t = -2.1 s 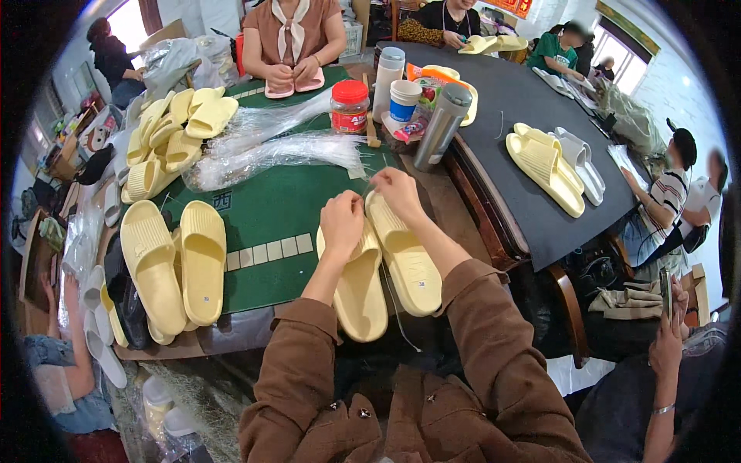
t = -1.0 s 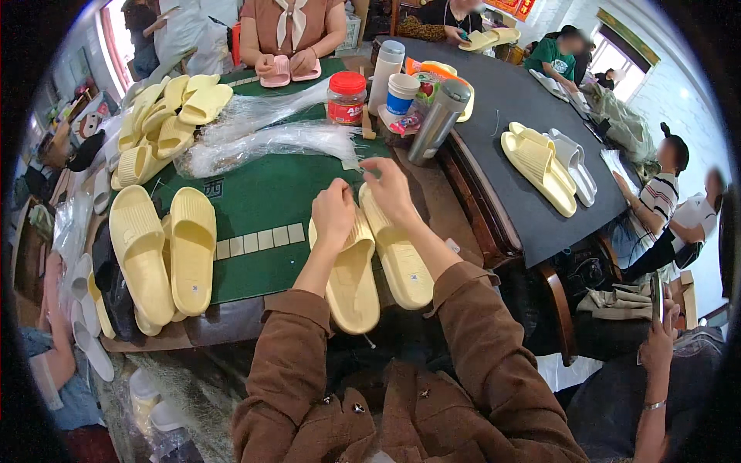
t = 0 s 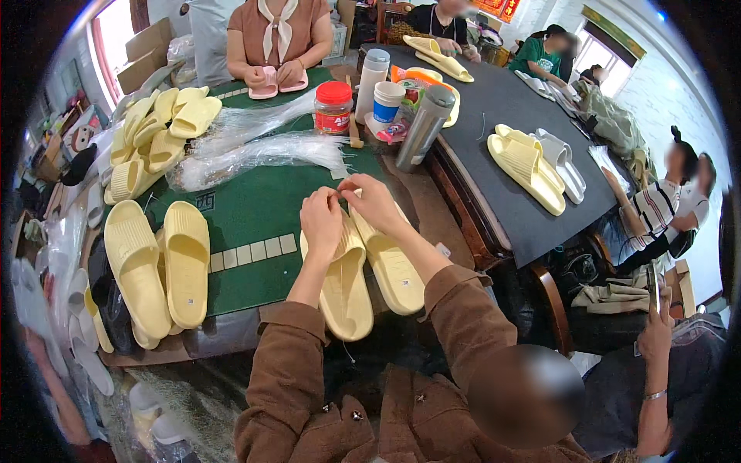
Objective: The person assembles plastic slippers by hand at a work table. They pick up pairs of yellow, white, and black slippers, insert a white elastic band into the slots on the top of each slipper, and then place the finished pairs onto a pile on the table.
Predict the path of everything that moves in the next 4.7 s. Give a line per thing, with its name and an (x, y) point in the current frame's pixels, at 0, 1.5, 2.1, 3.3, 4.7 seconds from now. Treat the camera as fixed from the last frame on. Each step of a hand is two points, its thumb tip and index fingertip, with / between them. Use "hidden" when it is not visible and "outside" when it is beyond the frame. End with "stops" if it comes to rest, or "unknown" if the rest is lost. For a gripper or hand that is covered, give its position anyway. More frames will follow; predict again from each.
yellow slipper: (342, 278) (341, 277) (344, 276) (342, 280) (196, 236)
yellow slipper: (389, 255) (389, 255) (389, 255) (389, 255) (262, 211)
yellow slipper: (526, 172) (526, 172) (526, 172) (520, 173) (405, 248)
yellow slipper: (537, 157) (537, 157) (537, 157) (532, 155) (426, 212)
left hand: (333, 197)/(334, 195) (328, 197)/(330, 185) (334, 193)/(337, 190) (362, 222)/(352, 198) (280, 240)/(247, 219)
right hand: (347, 189)/(347, 187) (342, 194)/(343, 191) (357, 178)/(356, 176) (531, 165)/(538, 156) (424, 227)/(423, 212)

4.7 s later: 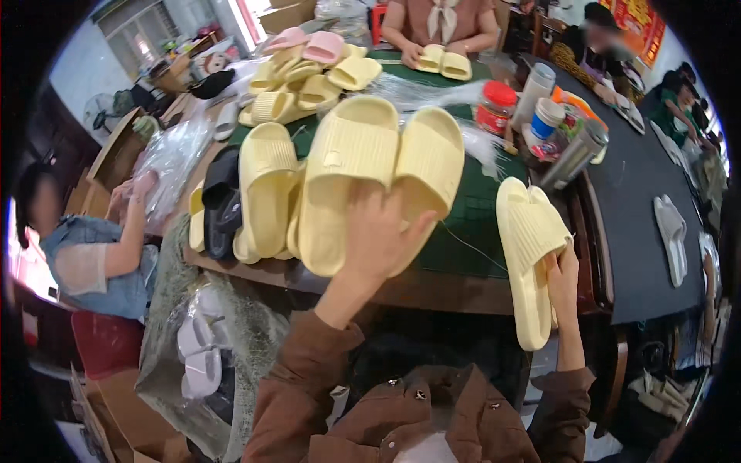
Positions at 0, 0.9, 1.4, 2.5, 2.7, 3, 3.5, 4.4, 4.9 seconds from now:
yellow slipper: (345, 179) (214, 169) (209, 165) stops
yellow slipper: (424, 179) (216, 197) (220, 190) stops
yellow slipper: (523, 264) (462, 243) (620, 262) (478, 250) (467, 245) (465, 243) (456, 240) (459, 242) (459, 249)
yellow slipper: (553, 237) (506, 237) (529, 244) (529, 244) (519, 244) (505, 243) (506, 244) (505, 242) (507, 251)
left hand: (426, 212)/(401, 182) (199, 165)/(202, 150) (182, 173)/(181, 159) (483, 219)/(486, 197) (498, 217)/(498, 196) (496, 216)/(499, 196) (569, 376)/(594, 369) (500, 211)/(498, 195) (496, 233)/(495, 204)
right hand: (548, 250)/(551, 236) (486, 239)/(499, 219) (608, 408)/(567, 315) (532, 232)/(523, 218) (525, 206)/(527, 192) (494, 199)/(494, 189) (499, 192)/(496, 188) (497, 196)/(496, 189) (519, 202)/(515, 188)

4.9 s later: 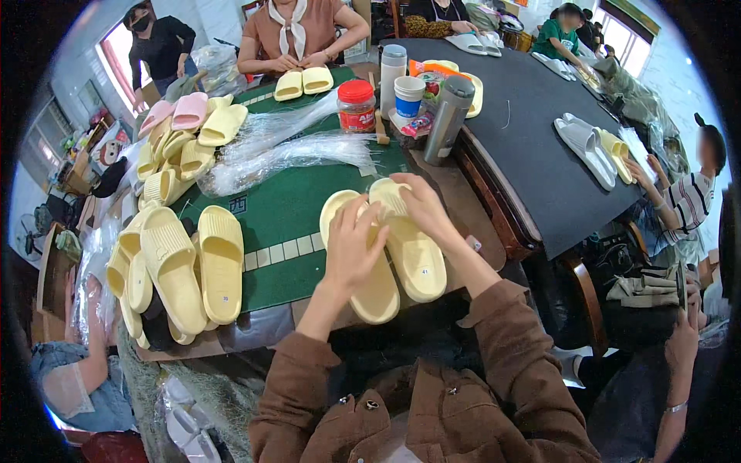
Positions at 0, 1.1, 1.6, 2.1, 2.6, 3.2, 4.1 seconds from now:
thin white plastic tie: hidden (400, 280) (398, 261) hidden hidden hidden hidden
left hand: (386, 229)/(374, 202) (315, 274)/(325, 264) (360, 281)/(361, 269) (386, 243)/(365, 232) (387, 242)/(377, 236) (371, 229)/(363, 228) (365, 226)/(358, 225)
right hand: (403, 188)/(395, 176) (446, 253)/(437, 252) (417, 246)/(412, 242) (394, 236)/(392, 231) (402, 252)/(390, 246) (442, 327)/(414, 331) (439, 298)/(409, 300)

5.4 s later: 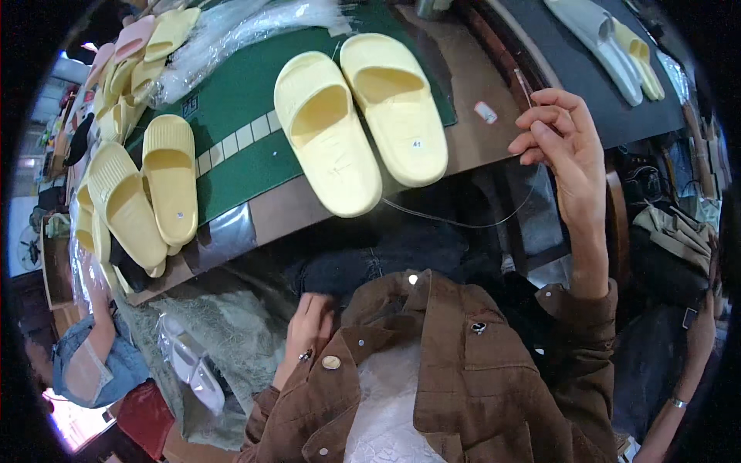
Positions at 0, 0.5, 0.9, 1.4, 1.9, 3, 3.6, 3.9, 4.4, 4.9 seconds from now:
thin white plastic tie: (509, 215) (463, 214) (466, 255) hidden hidden hidden hidden hidden (497, 231) (516, 266)
white tissue: hidden hidden hidden hidden hidden hidden hidden (456, 275) (474, 250) (472, 307)
left hand: (331, 320)/(333, 303) (335, 314)/(340, 304) (437, 268)/(439, 259) (429, 290)/(444, 258) (442, 277)/(438, 272) (450, 257)/(448, 255) (451, 256)/(448, 254) (448, 256)/(444, 255) (458, 253)/(458, 240) (438, 307)/(439, 294)
right hand: (540, 122)/(534, 96) (492, 233)/(478, 228) (476, 277)/(471, 269) (467, 344)/(462, 326) (471, 302)/(465, 291) (449, 274)/(451, 268) (455, 278)/(456, 271) (467, 277)/(471, 273) (493, 247)/(486, 246) (520, 317)/(501, 309)

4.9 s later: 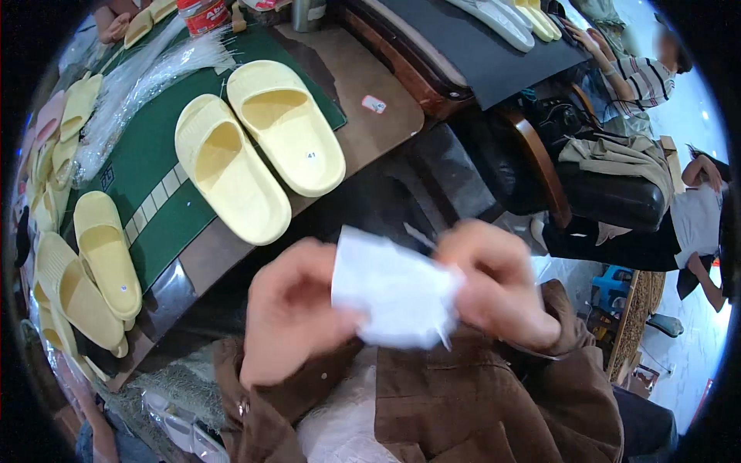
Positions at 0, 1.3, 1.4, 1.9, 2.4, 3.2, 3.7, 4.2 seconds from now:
thin white plastic tie: (421, 237) (501, 252) (498, 253) (493, 235) (476, 230) (472, 214) (471, 214) (528, 204)
white tissue: (391, 289) hidden hidden hidden (356, 444) (407, 450) (440, 450) (426, 417)
left hand: (359, 300)/(356, 288) outside outside outside outside outside outside outside
right hand: (443, 284)/(424, 283) (471, 332)/(461, 319) (472, 326)/(460, 311) (465, 312)/(459, 296) (457, 288)/(446, 276) (462, 272)/(448, 266) (466, 270)/(451, 264) (513, 257)/(502, 246)

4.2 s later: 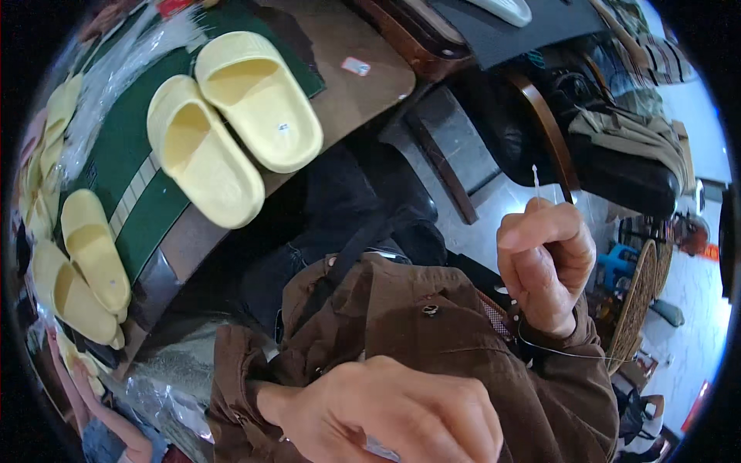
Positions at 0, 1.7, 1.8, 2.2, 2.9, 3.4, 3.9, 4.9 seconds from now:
thin white plastic tie: (536, 185) (575, 180) (575, 178) (460, 157) hidden hidden hidden (365, 157)
white tissue: (382, 448) (388, 274) (376, 261) (359, 177) (412, 147) (408, 173) (419, 156) hidden
left hand: outside (380, 284)/(360, 269) (367, 270)/(348, 258) (353, 183)/(347, 179) (396, 198)/(392, 190) (355, 241)/(362, 236) (351, 244)/(360, 238) (282, 221)/(298, 225)
right hand: (514, 251)/(499, 238) (560, 226)/(545, 212) (560, 225)/(544, 211) (463, 179)/(444, 173) (424, 158)/(425, 154) (413, 172)/(414, 168) (423, 163)/(423, 166) (382, 153)/(366, 156)

